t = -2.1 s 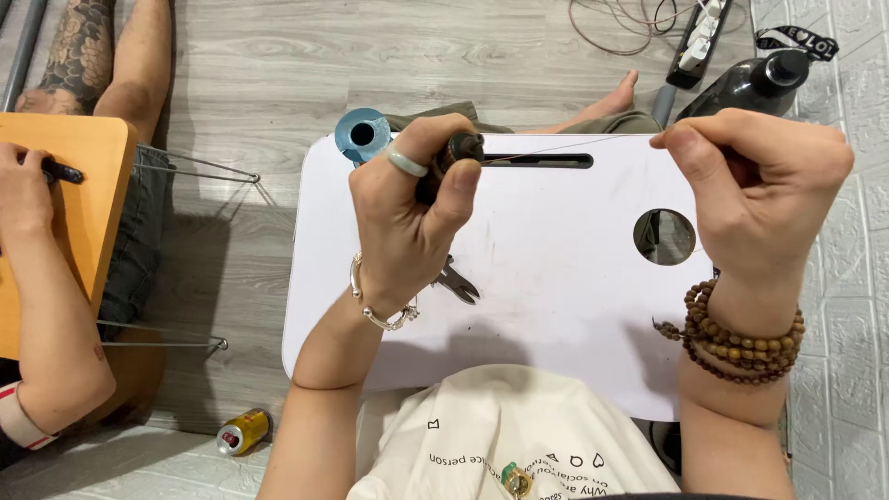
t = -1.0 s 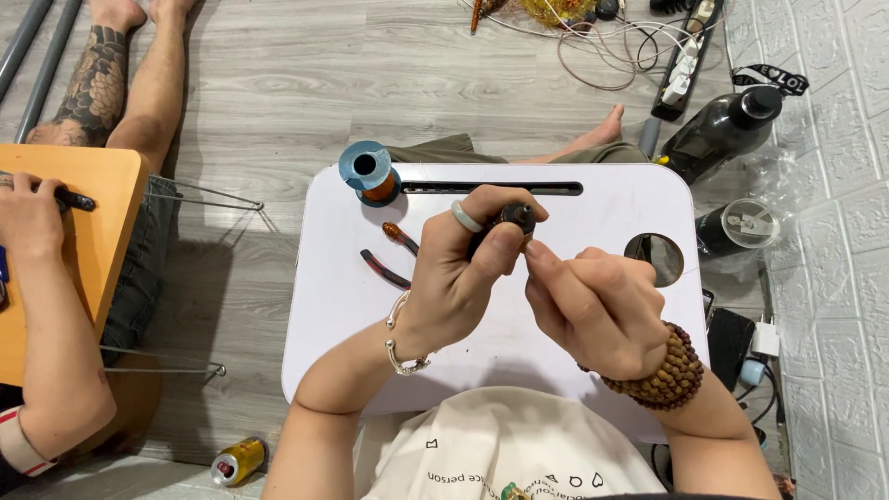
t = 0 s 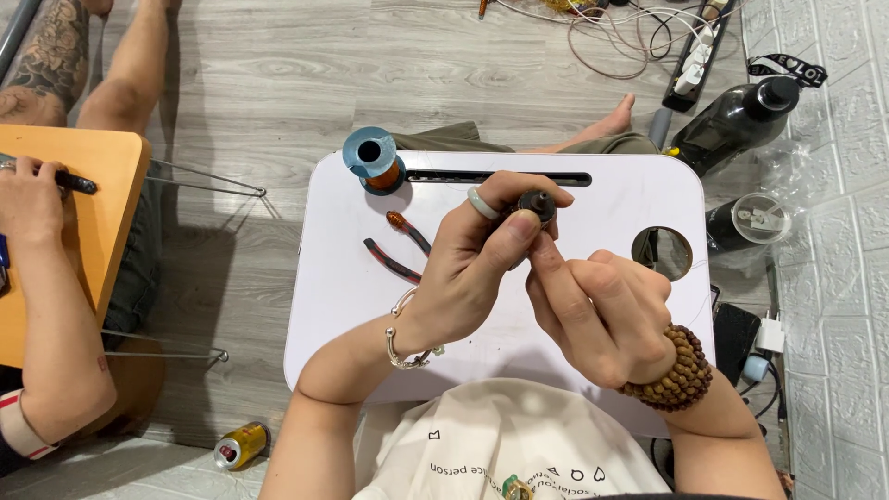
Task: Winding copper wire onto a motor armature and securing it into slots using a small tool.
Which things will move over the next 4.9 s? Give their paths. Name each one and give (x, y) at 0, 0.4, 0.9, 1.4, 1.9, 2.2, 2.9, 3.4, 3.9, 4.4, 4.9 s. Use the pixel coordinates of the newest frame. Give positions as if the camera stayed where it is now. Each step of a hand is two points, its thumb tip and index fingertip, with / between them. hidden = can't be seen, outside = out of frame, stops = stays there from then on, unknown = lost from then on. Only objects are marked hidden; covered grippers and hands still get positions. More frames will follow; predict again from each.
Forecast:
motor armature with copper windings: (529, 218) (524, 210) (521, 207) (521, 219) (530, 224) (531, 216) (531, 214) (527, 212) (512, 199) (493, 196) (466, 187)
left hand: (531, 218)/(565, 201) (527, 218)/(557, 195) (525, 213)/(551, 191) (540, 223)/(557, 204) (544, 227)/(563, 209) (530, 219)/(557, 206) (531, 215)/(557, 206) (528, 213)/(555, 203) (514, 202)/(538, 185) (485, 180)/(510, 158) (447, 167)/(486, 154)
right hand: (550, 242)/(539, 236) (542, 245)/(533, 237) (541, 245)/(534, 234) (577, 237)/(584, 235) (574, 240)/(570, 231) (558, 247)/(557, 235) (545, 254)/(542, 245) (540, 250)/(538, 242) (530, 253)/(528, 242) (512, 252)/(508, 246) (493, 269)/(484, 253)

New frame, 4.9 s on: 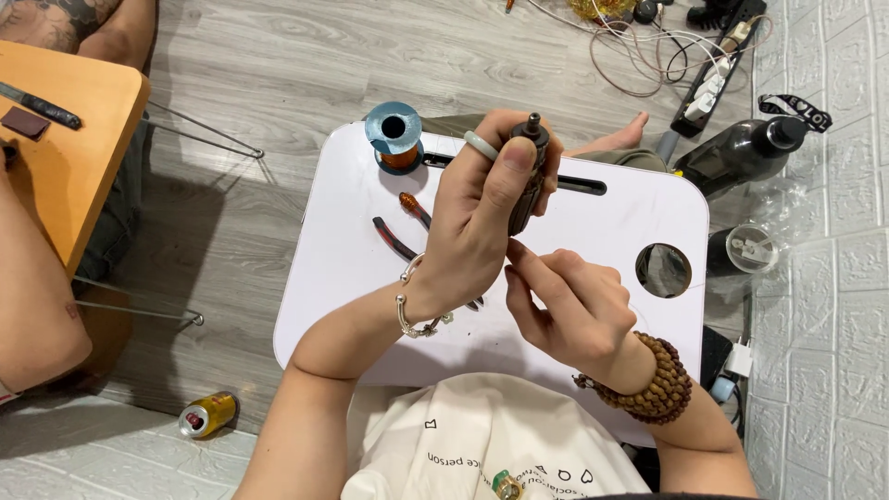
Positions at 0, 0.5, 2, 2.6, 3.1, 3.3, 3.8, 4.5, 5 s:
motor armature with copper windings: (529, 174) (547, 188) (592, 232) (598, 229) (598, 231) (598, 236) (589, 246) (581, 255) (586, 255)
thin copper wire strand: hidden hidden (591, 289) (593, 291) (599, 296) (602, 302) (595, 306) (587, 323) (587, 330)
left hand: (519, 149)/(553, 144) (548, 174)/(571, 172) (588, 239)/(611, 229) (582, 243)/(615, 226) (591, 247)/(618, 225) (595, 251)/(624, 230) (594, 266)/(621, 235) (586, 271)/(613, 243) (595, 276)/(617, 241)
right hand: (519, 262)/(516, 245) (510, 283)/(520, 271) (591, 259)/(604, 178) (598, 257)/(603, 181) (601, 259)/(601, 176) (605, 263)/(603, 184) (606, 273)/(605, 190) (604, 283)/(611, 199) (608, 276)/(611, 200)

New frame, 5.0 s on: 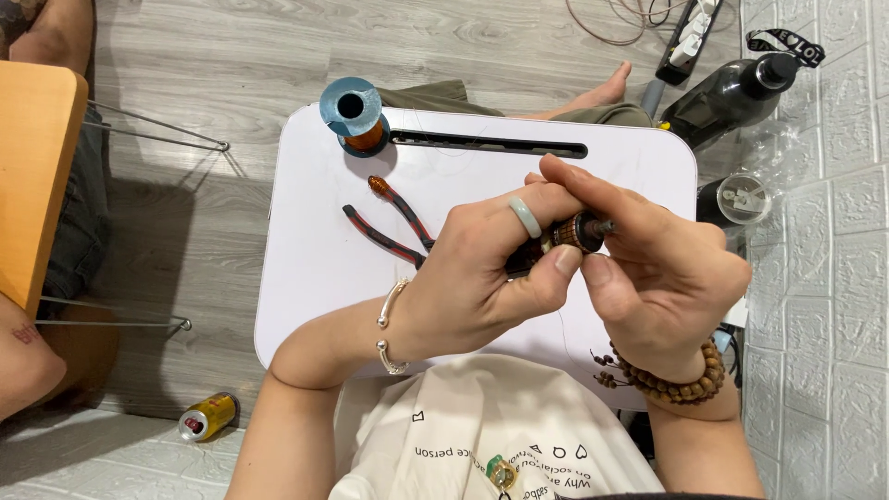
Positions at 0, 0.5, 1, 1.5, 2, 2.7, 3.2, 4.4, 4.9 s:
motor armature with copper windings: (556, 240) (550, 243) (547, 244) (546, 249) (553, 230) (514, 188) (553, 210) (550, 230) (545, 238)
thin copper wire strand: (563, 322) (562, 323) (559, 324) (558, 325) (557, 311) (608, 217) (637, 162) (660, 177) (663, 185)
left hand: (566, 263)/(588, 222) (559, 270)/(586, 231) (558, 268)/(579, 230) (559, 272)/(588, 233) (569, 253)/(586, 225) (521, 169)/(539, 137) (574, 221)/(587, 218) (545, 253)/(588, 221) (550, 259)/(576, 233)
right hand: (582, 260)/(579, 175) (580, 270)/(572, 185) (581, 269)/(570, 187) (579, 272)/(573, 201) (585, 244)/(586, 186) (574, 211)/(582, 194) (679, 116)/(687, 127) (728, 124)/(736, 128) (740, 133)/(745, 138)

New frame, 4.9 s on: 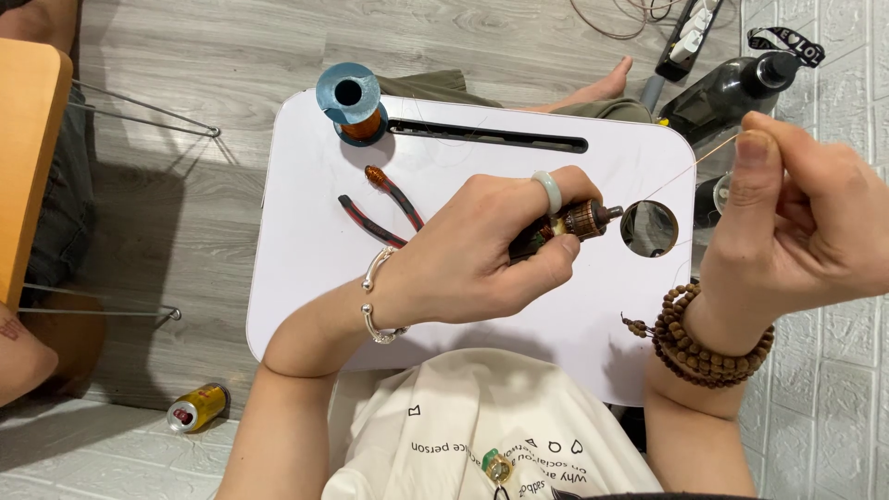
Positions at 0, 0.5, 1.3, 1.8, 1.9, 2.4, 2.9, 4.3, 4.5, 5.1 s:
motor armature with copper windings: (560, 226) (550, 233) (553, 249) (555, 250) (552, 249) (556, 268) (558, 269) (537, 236) (533, 226) (518, 214)
thin copper wire strand: (674, 178) (667, 203) (678, 212) (629, 281) (646, 256) (628, 264) (636, 253) (617, 251) (611, 243) (589, 236)
left hand: (565, 249)/(592, 223) (554, 257)/(573, 236) (566, 273)/(583, 252) (566, 271)/(586, 258) (563, 272)/(586, 254) (569, 291)/(590, 274) (567, 293)/(589, 282) (558, 254)/(586, 226) (555, 242)/(584, 206) (538, 236)/(566, 199)
right hand: (756, 126)/(760, 132) (775, 153)/(778, 154) (789, 157)/(788, 159) (769, 384)/(811, 393) (738, 260)/(792, 240) (665, 244)/(723, 275) (676, 224)/(707, 272) (663, 257)/(690, 299) (650, 254)/(677, 301) (622, 241)/(657, 290)

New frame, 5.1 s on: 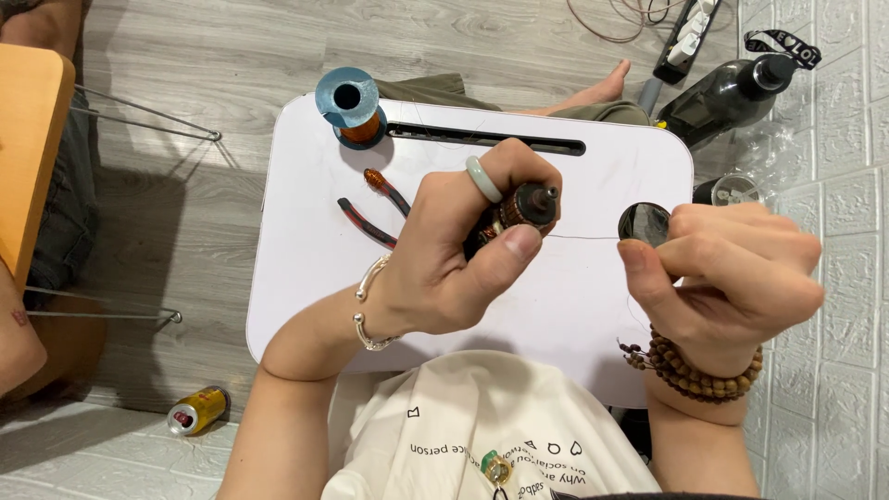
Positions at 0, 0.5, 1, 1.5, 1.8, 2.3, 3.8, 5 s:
motor armature with copper windings: (511, 215) (549, 222) (565, 247) (559, 255) (562, 251) (562, 248) (554, 250) (548, 227)
thin copper wire strand: (583, 237) (617, 248) (638, 233) (644, 231) (646, 226) (646, 214) (629, 237) (649, 227)
small wooden stick tool: hidden (762, 249) (753, 236) (746, 228) (745, 217) (742, 207) (737, 219) hidden
left hand: (531, 236)/(558, 201) (548, 232)/(596, 218) (559, 252)/(620, 231) (546, 277)/(605, 244) (557, 258)/(601, 247) (560, 254)/(601, 251) (558, 272)/(592, 254) (544, 243)/(580, 233)
right hand: (616, 242)/(651, 290) (715, 226)/(747, 268) (704, 217)/(746, 253) (693, 208)/(742, 248) (688, 197)/(732, 254) (684, 189)/(729, 226) (680, 207)/(725, 229) (833, 218)/(805, 218)

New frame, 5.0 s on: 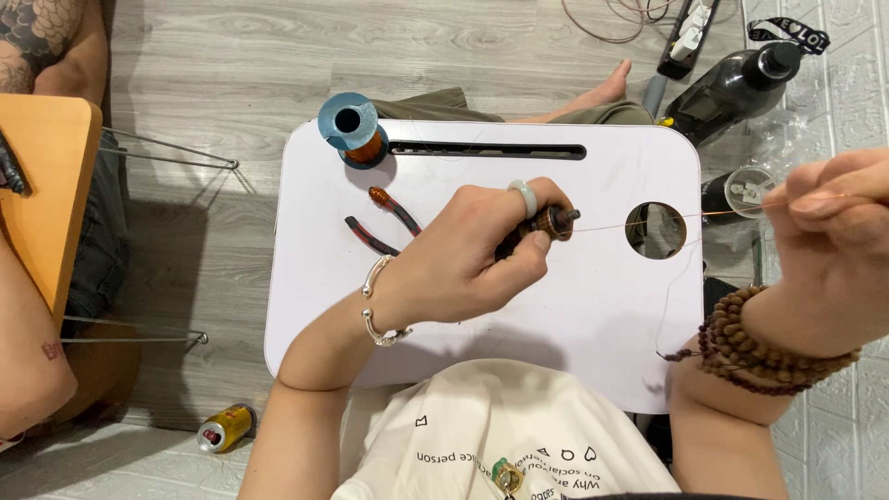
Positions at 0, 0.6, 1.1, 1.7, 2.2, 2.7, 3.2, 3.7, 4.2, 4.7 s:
motor armature with copper windings: (535, 229) (534, 227) (530, 212) (539, 216) (533, 219) (524, 207) (532, 190) (520, 189) (517, 190) (513, 193)
thin copper wire strand: (653, 221) (620, 190) (587, 213) (580, 203) (579, 206) (562, 224) (582, 213) (558, 222) (564, 213) (600, 192)
left hand: (531, 246)/(568, 233) (547, 240)/(560, 239) (546, 220)/(558, 228) (530, 205)/(571, 224) (526, 234)/(569, 226) (522, 226)/(569, 198) (549, 233)/(546, 243) (540, 235)/(547, 234) (536, 239)/(542, 235) (535, 241)/(538, 241)
right hand: (847, 199)/(817, 202) (761, 84)/(789, 55) (566, 215)/(589, 208) (576, 200)/(598, 211) (580, 207)/(601, 214) (585, 213)/(614, 212) (600, 198)/(636, 201) (570, 215)/(574, 215) (582, 201)/(587, 215) (654, 158)/(667, 156)

